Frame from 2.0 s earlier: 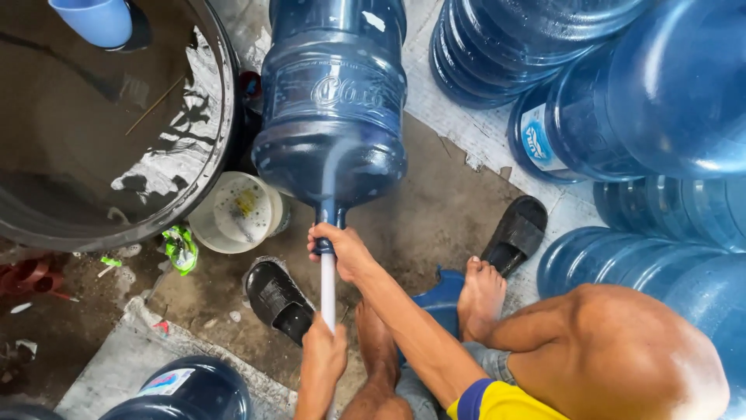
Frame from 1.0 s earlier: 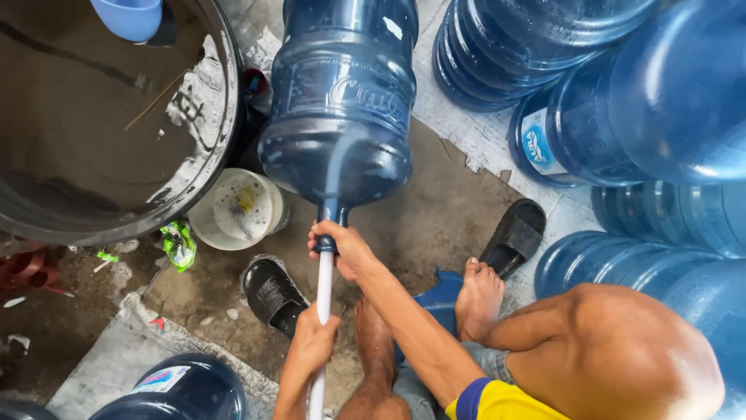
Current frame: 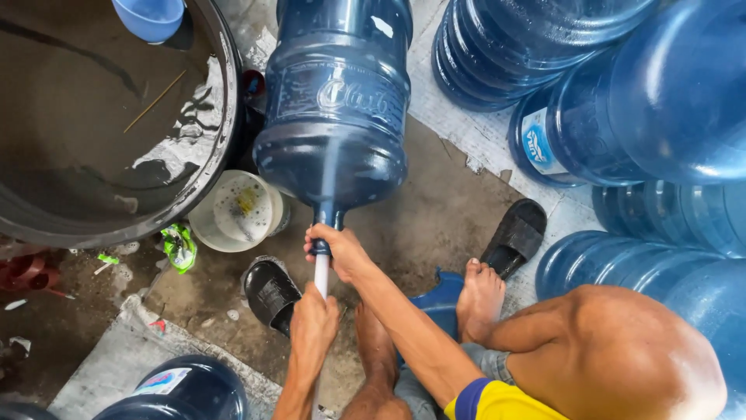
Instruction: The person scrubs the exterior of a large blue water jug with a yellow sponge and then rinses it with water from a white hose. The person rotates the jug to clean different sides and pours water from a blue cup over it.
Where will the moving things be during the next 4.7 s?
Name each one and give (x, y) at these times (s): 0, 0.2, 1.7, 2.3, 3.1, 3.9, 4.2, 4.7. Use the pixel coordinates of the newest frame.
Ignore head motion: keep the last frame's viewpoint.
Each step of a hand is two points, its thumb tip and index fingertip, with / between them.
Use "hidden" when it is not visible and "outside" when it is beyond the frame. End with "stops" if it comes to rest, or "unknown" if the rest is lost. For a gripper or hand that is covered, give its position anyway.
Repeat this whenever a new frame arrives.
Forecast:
large blue water jug: (337, 93) (337, 92) (336, 120) (334, 124) (340, 96) (343, 98) (344, 101) (329, 115)
white hose-like pipe: (321, 278) (326, 280) (342, 300) (332, 291) (343, 277) (338, 284) (336, 291) (336, 296)
left hand: (335, 300)/(331, 304) (339, 297)/(330, 294) (355, 275)/(355, 279) (341, 291)/(335, 292) (338, 270)/(344, 299) (331, 269)/(340, 304) (332, 269)/(340, 304) (338, 274)/(347, 304)
right hand: (309, 230)/(310, 234) (308, 229)/(309, 232) (326, 252)/(337, 253) (328, 254)/(335, 252) (324, 233)/(324, 233) (322, 234)/(321, 233) (324, 236)/(322, 234) (328, 258)/(333, 262)

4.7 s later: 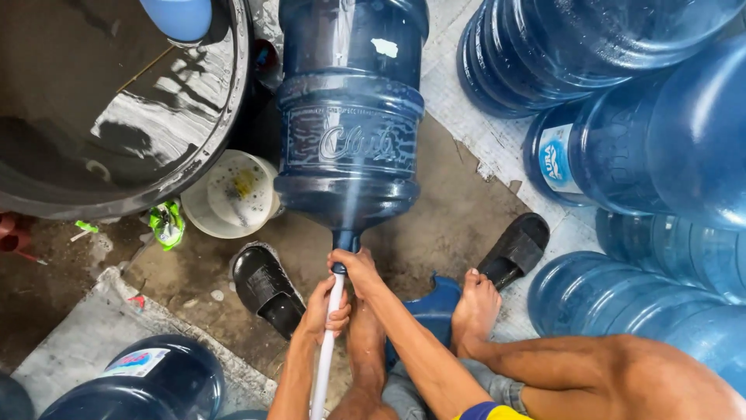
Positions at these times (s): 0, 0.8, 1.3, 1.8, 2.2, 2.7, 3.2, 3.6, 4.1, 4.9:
large blue water jug: (351, 111) (345, 114) (334, 116) (334, 116) (334, 116) (334, 116) (334, 108) (335, 100) (337, 97) (331, 100)
white hose-like pipe: (335, 301) (337, 305) (331, 364) stops
yellow sponge with gray scourer: (240, 184) (240, 184) (240, 184) (242, 184) (218, 195) (361, 150) (379, 118) (400, 104) (378, 107) (384, 97)
left hand: (336, 274)/(342, 306) (339, 273)/(353, 294) (264, 234)/(268, 233) (239, 202)/(238, 204) (218, 223)/(203, 209) (332, 160)/(321, 141) (353, 160)/(336, 138) stops
right hand: (327, 257)/(332, 261) (330, 255)/(342, 257) (379, 236)/(384, 226) (363, 184)/(360, 162) (314, 192)/(309, 162) (358, 150)/(368, 128) (362, 111)/(387, 99) (380, 104)/(401, 100) (362, 103)/(386, 97) (367, 99)/(389, 96)

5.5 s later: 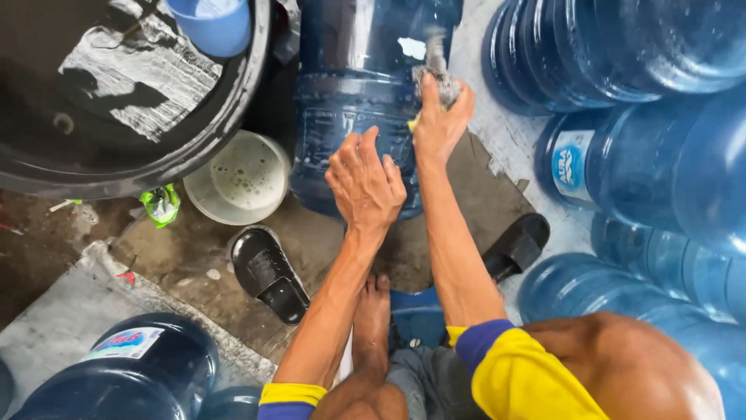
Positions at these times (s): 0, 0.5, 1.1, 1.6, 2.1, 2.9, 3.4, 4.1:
large blue water jug: (369, 93) (371, 87) (373, 90) (367, 92) (349, 99) (353, 98) (348, 102) (354, 99)
yellow sponge with gray scourer: (434, 86) (435, 83) (451, 111) (434, 85) (365, 93) (317, 80) (325, 58) (358, 79)
left hand: (385, 158)/(372, 130) (387, 158)/(373, 128) (388, 159)/(376, 131) (378, 164)/(379, 151) (369, 171)/(365, 163) (383, 171)/(357, 152) (374, 170)/(360, 160) (374, 167)/(360, 167)
right hand: (416, 85)/(438, 88) (420, 84)/(445, 85) (440, 96)/(459, 107) (412, 84)/(432, 83) (342, 101)/(361, 85) (309, 97)/(318, 73) (313, 73)/(333, 50) (337, 87)/(358, 78)

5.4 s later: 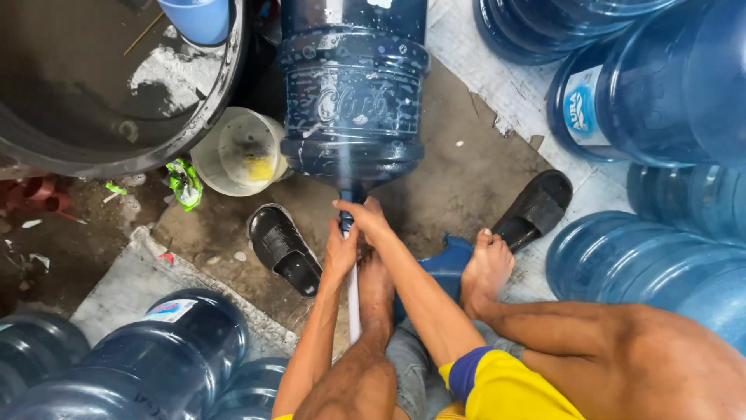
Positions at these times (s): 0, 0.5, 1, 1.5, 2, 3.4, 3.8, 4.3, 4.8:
large blue water jug: (354, 76) (358, 70) (360, 59) (350, 57) (347, 70) (341, 62) (326, 61) (370, 31) (383, 21)
white hose-like pipe: (352, 292) (336, 273) (339, 259) (330, 252) (317, 267) (320, 268) (309, 255) (343, 221) (328, 215)
left hand: (358, 222)/(347, 219) (329, 293)/(339, 317) (338, 250)/(352, 266) (335, 274)/(333, 291) (319, 287)/(320, 308) (328, 288)/(326, 305) (315, 285)/(311, 308) (351, 268)/(349, 267) (337, 241)/(346, 267)
right hand: (335, 205)/(346, 208) (324, 195)/(326, 193) (330, 194)/(329, 185) (322, 187)/(322, 179) (314, 192)/(316, 185) (301, 190)/(303, 195) (297, 176)/(299, 183) (348, 127)/(332, 125) (344, 117)/(323, 108)

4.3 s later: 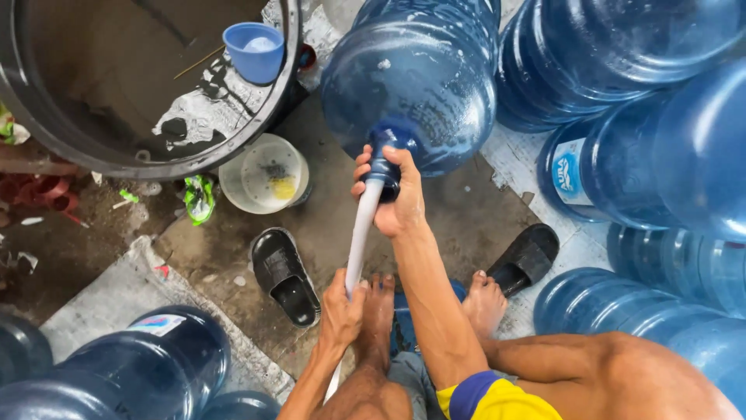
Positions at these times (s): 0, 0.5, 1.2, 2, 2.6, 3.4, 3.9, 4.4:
large blue water jug: (414, 79) (421, 75) (402, 106) (392, 110) (391, 116) (385, 116) (405, 112) (398, 116)
white hose-like pipe: (358, 239) (347, 231) (320, 290) (313, 294) (316, 289) (339, 299) (337, 282) (344, 304)
left hand: (361, 284)/(357, 284) (352, 256)/(357, 282) (317, 287)/(322, 323) (307, 295)/(324, 319) (316, 280)/(322, 315) (330, 285)/(340, 316) (339, 283)/(346, 309) (336, 283)/(344, 318)
right hand: (385, 151)/(369, 150) (379, 144)/(360, 135) (333, 211)/(329, 202) (311, 218)/(314, 216) (325, 220)/(329, 211) (356, 226)/(348, 212) (342, 206)/(343, 209) (360, 228)/(353, 213)

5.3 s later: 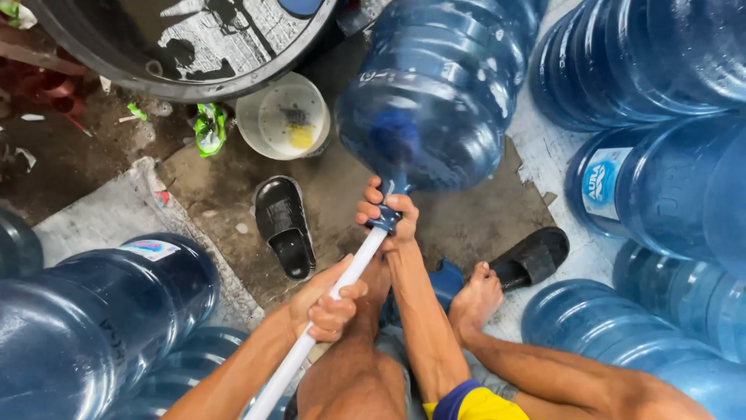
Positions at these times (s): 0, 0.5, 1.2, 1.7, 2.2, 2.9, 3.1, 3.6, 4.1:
large blue water jug: (437, 84) (418, 71) (437, 68) (485, 60) (500, 60) (466, 107) (464, 113) (451, 102) (444, 96)
white hose-like pipe: (350, 274) (324, 248) (306, 254) (316, 215) (307, 206) (298, 303) (300, 300) (323, 298) (301, 264)
left hand: (342, 253)/(344, 288) (332, 257)/(315, 278) (306, 242)/(311, 282) (319, 265)/(321, 296) (309, 237)/(306, 275) (293, 308)/(307, 351) (295, 311)/(306, 354) (311, 293)/(314, 334) (308, 298)/(287, 318)
right hand: (385, 196)/(373, 177) (344, 177)/(339, 165) (345, 156)/(335, 137) (395, 98)/(380, 79) (398, 68)/(385, 60) (334, 188)/(326, 180) (324, 187)/(327, 188) (366, 209)/(349, 191) (356, 168)/(344, 163)

